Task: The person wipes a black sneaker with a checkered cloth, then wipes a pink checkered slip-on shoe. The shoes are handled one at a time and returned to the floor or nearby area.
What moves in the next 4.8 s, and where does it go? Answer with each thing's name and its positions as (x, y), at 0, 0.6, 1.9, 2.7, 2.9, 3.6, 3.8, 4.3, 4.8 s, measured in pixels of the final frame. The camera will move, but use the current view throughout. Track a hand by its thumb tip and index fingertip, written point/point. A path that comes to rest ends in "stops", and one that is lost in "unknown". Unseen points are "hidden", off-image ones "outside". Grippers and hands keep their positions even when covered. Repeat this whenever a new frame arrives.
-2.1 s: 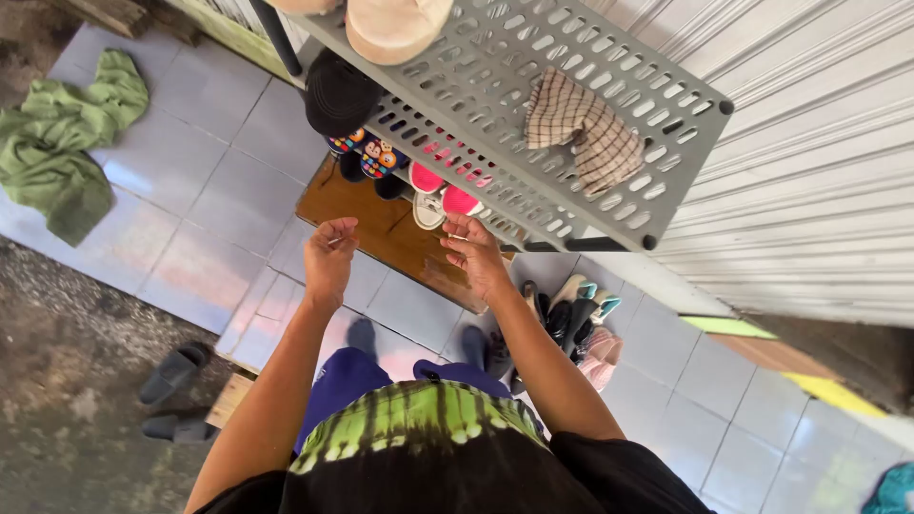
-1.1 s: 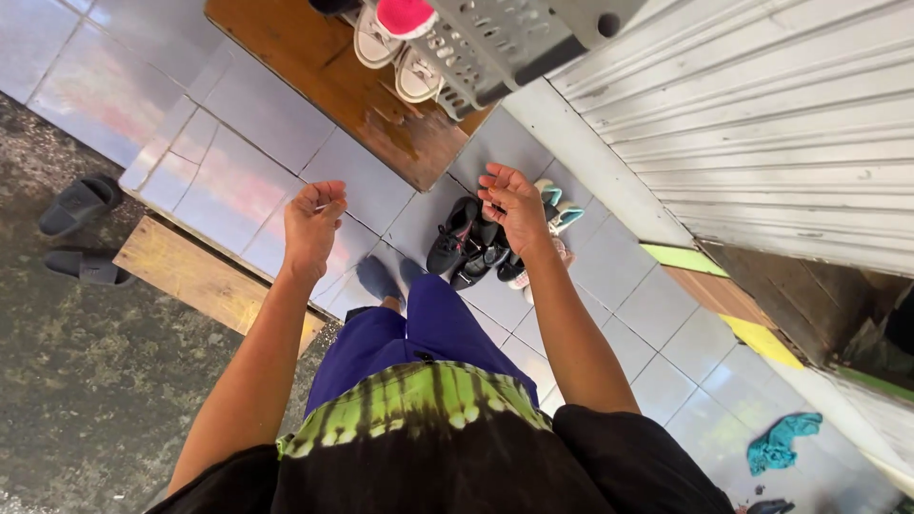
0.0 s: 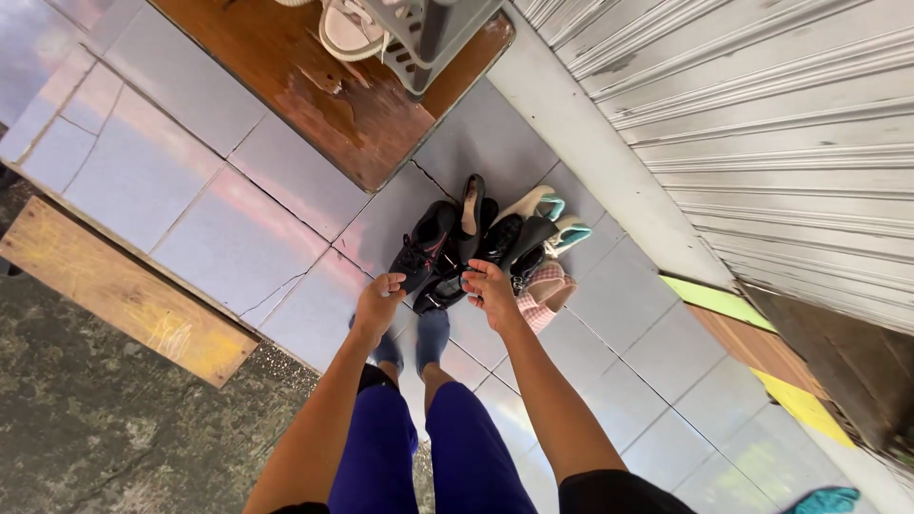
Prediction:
black sneaker with red markings: (423, 244) (430, 230) (425, 333) (374, 317) (362, 315) (336, 234) (326, 192) (278, 118) outside
left hand: (404, 292)/(403, 279) (414, 256)/(415, 225) (425, 368)/(401, 337) (392, 320)/(343, 288) (379, 316)/(341, 288) (325, 222)/(309, 229) (290, 189)/(311, 192) (266, 126)/(271, 144) (140, 4)/outside
right hand: (470, 279)/(471, 262) (455, 250)/(466, 224) (437, 328)/(431, 289) (383, 298)/(374, 249) (373, 296)/(369, 246) (402, 155)/(398, 108) outside outside outside

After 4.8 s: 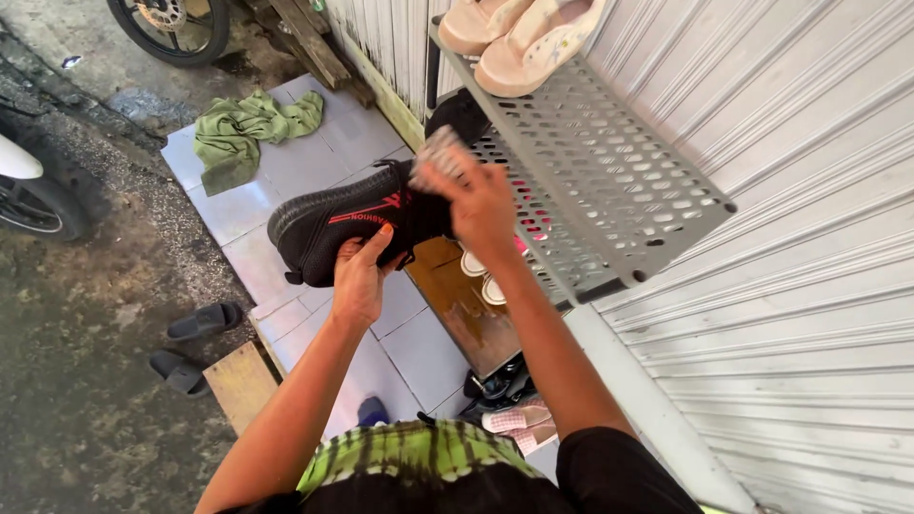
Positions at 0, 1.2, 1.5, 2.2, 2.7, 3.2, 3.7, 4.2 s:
black sneaker with red markings: (366, 220) (381, 166) (359, 157) (304, 146) (352, 157) (372, 151) (367, 140) (354, 136)
beige checkered cloth: (438, 157) (386, 68) (409, 68) (335, 71) (337, 88) (387, 60) (328, 65) (288, 70)
left hand: (390, 226)/(386, 220) (368, 170)/(372, 182) (341, 164)/(346, 180) (270, 152)/(285, 160) (312, 178)/(318, 194) (331, 189)/(340, 147) (340, 167)/(340, 130) (322, 156)/(338, 149)
right hand: (463, 192)/(424, 170) (431, 165)/(409, 143) (460, 157)/(442, 131) (418, 157)/(410, 118) (385, 147)/(419, 132) (439, 114)/(465, 97) (402, 174)/(383, 147) (377, 185)/(367, 146)

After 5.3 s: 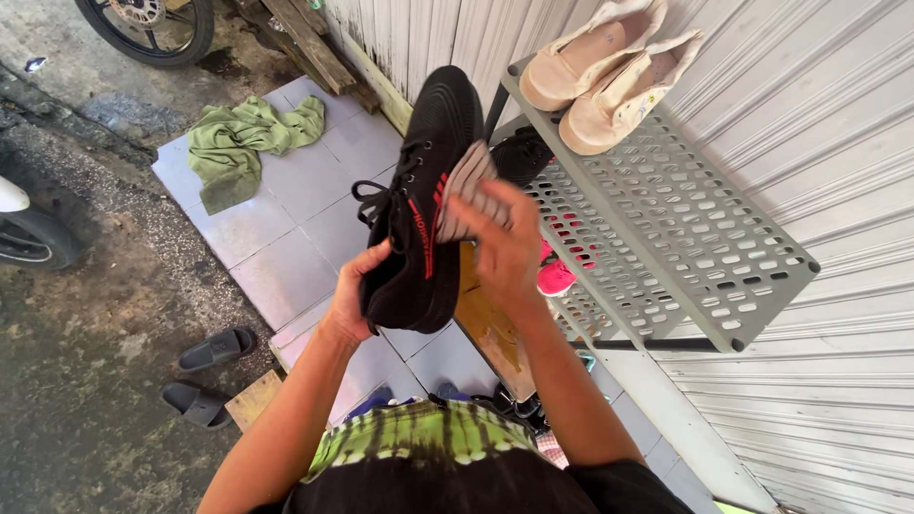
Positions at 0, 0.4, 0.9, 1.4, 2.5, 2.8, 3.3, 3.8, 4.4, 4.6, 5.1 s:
black sneaker with red markings: (424, 200) (382, 190) (363, 201) (386, 210) (404, 261) (407, 246) (401, 255) (412, 256) (416, 257) (420, 249) (409, 206)
beige checkered cloth: (470, 193) (404, 258) (398, 258) (409, 251) (492, 183) (503, 189) (500, 194) (502, 186) (494, 192) (496, 204) (452, 268)
left hand: (396, 238)/(408, 250) (367, 221)/(391, 235) (359, 221)/(384, 231) (368, 240)/(385, 258) (376, 307)/(375, 241) (367, 294)/(353, 220) (369, 291)/(370, 232) (372, 287)/(373, 238) (376, 301)/(369, 242) (384, 306)/(376, 248) (408, 278)/(370, 206)
right hand: (492, 216)/(452, 202) (425, 281)/(382, 278) (408, 284)/(376, 279) (420, 294)/(391, 278) (514, 204)/(479, 189) (523, 214)/(491, 198) (518, 218)/(484, 200) (522, 214)/(492, 188) (508, 221)/(480, 202) (507, 235)/(492, 198) (428, 272)/(461, 212)

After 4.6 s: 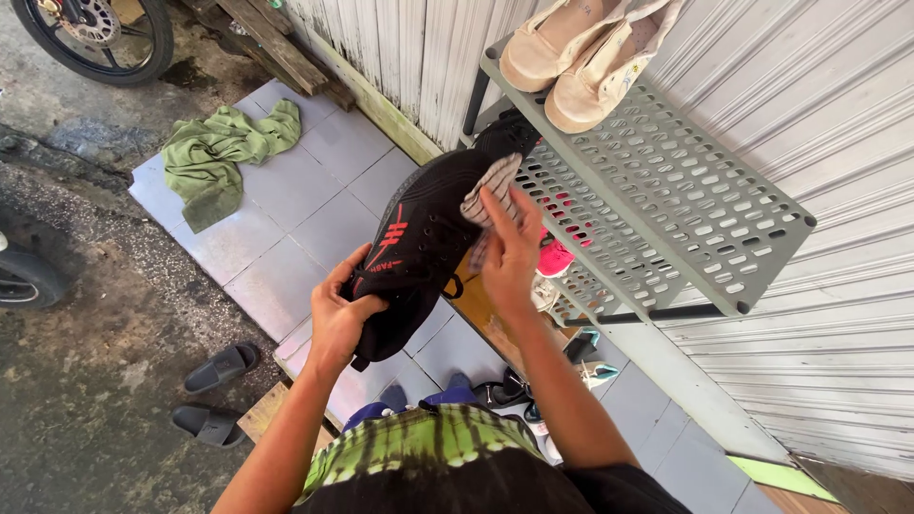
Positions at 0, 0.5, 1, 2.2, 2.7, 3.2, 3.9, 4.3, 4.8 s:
black sneaker with red markings: (417, 248) (403, 206) (373, 235) (301, 213) (327, 215) (356, 230) (349, 237) (312, 234) (294, 239)
beige checkered cloth: (490, 196) (453, 265) (453, 248) (428, 262) (428, 251) (446, 238) (409, 275) (437, 252) (423, 267)
left hand: (388, 310)/(373, 251) (410, 280)/(362, 211) (335, 231)/(367, 223) (276, 214)/(299, 195) (331, 222)/(316, 198) (345, 230)/(342, 210) (330, 216)/(349, 221) (285, 214)/(299, 220) (261, 228)/(293, 212)
right hand: (504, 225)/(486, 190) (429, 271)/(456, 207) (422, 280)/(439, 228) (451, 277)/(410, 278) (447, 265)/(418, 268) (451, 256)/(434, 256) (438, 295)/(396, 298) (459, 268)/(422, 269) (441, 282)/(410, 284)

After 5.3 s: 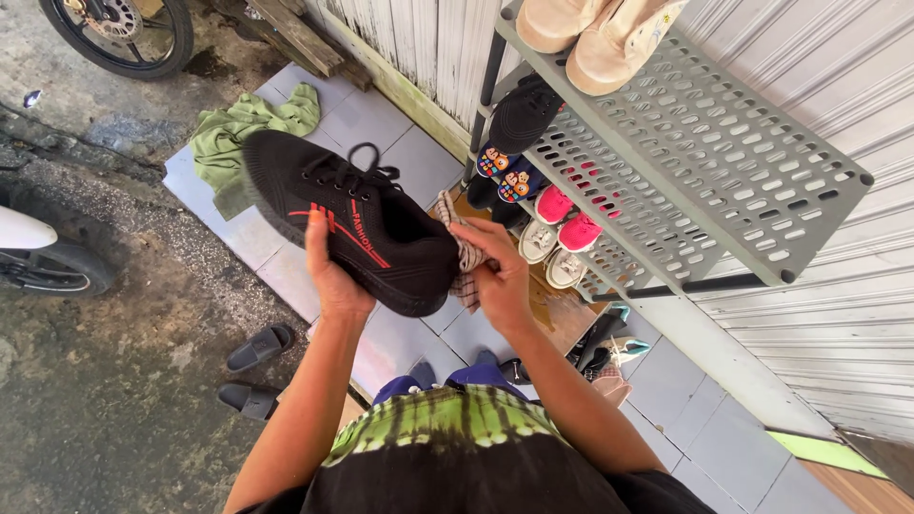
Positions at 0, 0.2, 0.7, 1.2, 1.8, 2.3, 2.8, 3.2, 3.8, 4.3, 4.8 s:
black sneaker with red markings: (351, 223) (375, 236) (396, 234) (413, 243) (431, 282) (447, 268) (449, 251) (465, 239) (443, 223) (392, 213) (322, 210)
beige checkered cloth: (463, 250) (443, 253) (426, 262) (435, 261) (498, 179) (493, 183) (508, 221) (510, 146) (465, 171) (429, 226) (418, 243)
left hand: (311, 203)/(345, 194) (341, 212)/(378, 208) (363, 218)/(402, 215) (405, 243)/(399, 206) (444, 289)/(432, 226) (457, 269)/(451, 217) (425, 248)/(436, 226) (461, 244)/(458, 200) (438, 232)/(419, 184) (383, 218)/(354, 185) (307, 212)/(286, 198)
right hand: (468, 254)/(453, 227) (463, 258)/(429, 253) (448, 281)/(409, 285) (445, 280)/(421, 288) (525, 193)/(485, 182) (512, 197)/(477, 200) (510, 221)/(502, 184) (529, 173)/(508, 147) (477, 205)/(447, 193) (443, 250)/(415, 254) (427, 270)/(406, 271)

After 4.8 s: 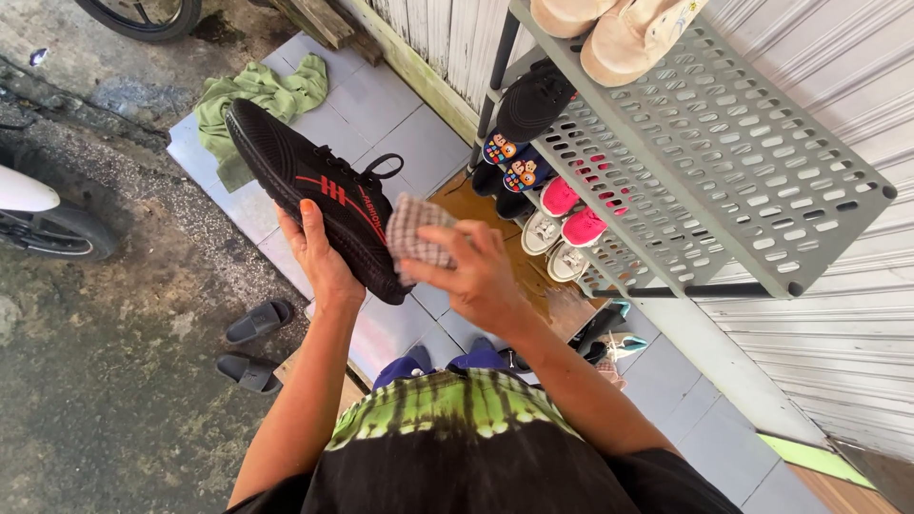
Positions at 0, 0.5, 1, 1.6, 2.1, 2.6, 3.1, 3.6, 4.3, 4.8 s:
black sneaker with red markings: (323, 197) (319, 197) (343, 192) (409, 206) (440, 218) (456, 235) (458, 250) (421, 236) (410, 222) (356, 203)
beige checkered cloth: (420, 237) (449, 230) (466, 237) (468, 199) (486, 175) (486, 168) (489, 172) (486, 210) (451, 213) (449, 268)
left hand: (307, 199)/(286, 183) (291, 208)/(300, 200) (293, 195)/(329, 183) (383, 211)/(397, 202) (426, 230)/(426, 214) (465, 241)/(458, 227) (458, 250)/(462, 229) (385, 227)/(406, 221) (383, 209)/(407, 202) (315, 197)/(364, 179)
right hand: (427, 265)/(406, 266) (464, 251)/(430, 253) (483, 253)/(454, 259) (487, 219)/(453, 226) (509, 196)/(471, 199) (510, 193)/(465, 185) (513, 199)/(466, 192) (494, 233)/(478, 193) (461, 237)/(442, 203) (475, 273)/(444, 275)

